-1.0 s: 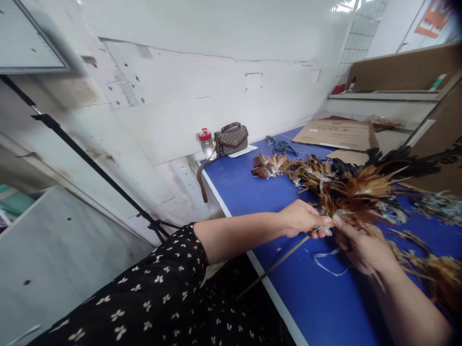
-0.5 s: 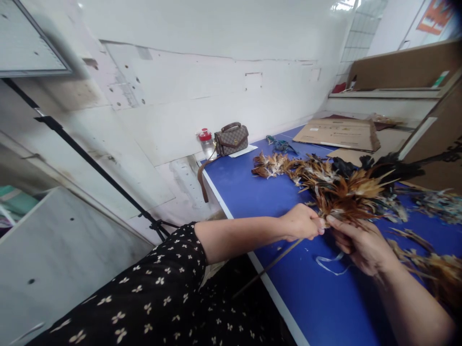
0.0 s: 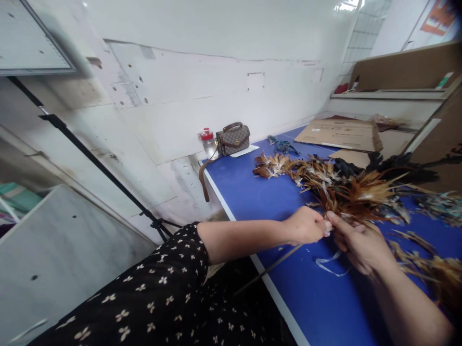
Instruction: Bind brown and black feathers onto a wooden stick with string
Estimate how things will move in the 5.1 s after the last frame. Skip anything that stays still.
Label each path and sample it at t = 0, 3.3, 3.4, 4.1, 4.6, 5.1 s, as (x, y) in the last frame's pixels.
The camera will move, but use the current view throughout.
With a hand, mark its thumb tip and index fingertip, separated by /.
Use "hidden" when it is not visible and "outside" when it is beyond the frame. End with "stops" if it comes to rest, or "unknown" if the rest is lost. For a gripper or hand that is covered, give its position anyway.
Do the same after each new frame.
wooden stick with brown and black feathers: (339, 210) (340, 211) (340, 210) (338, 206) (334, 202) (333, 204)
left hand: (333, 226)/(326, 237) (324, 218)/(317, 216) (324, 216)/(318, 216) (339, 220)/(326, 223) (333, 213)/(322, 220) (330, 218)/(321, 223)

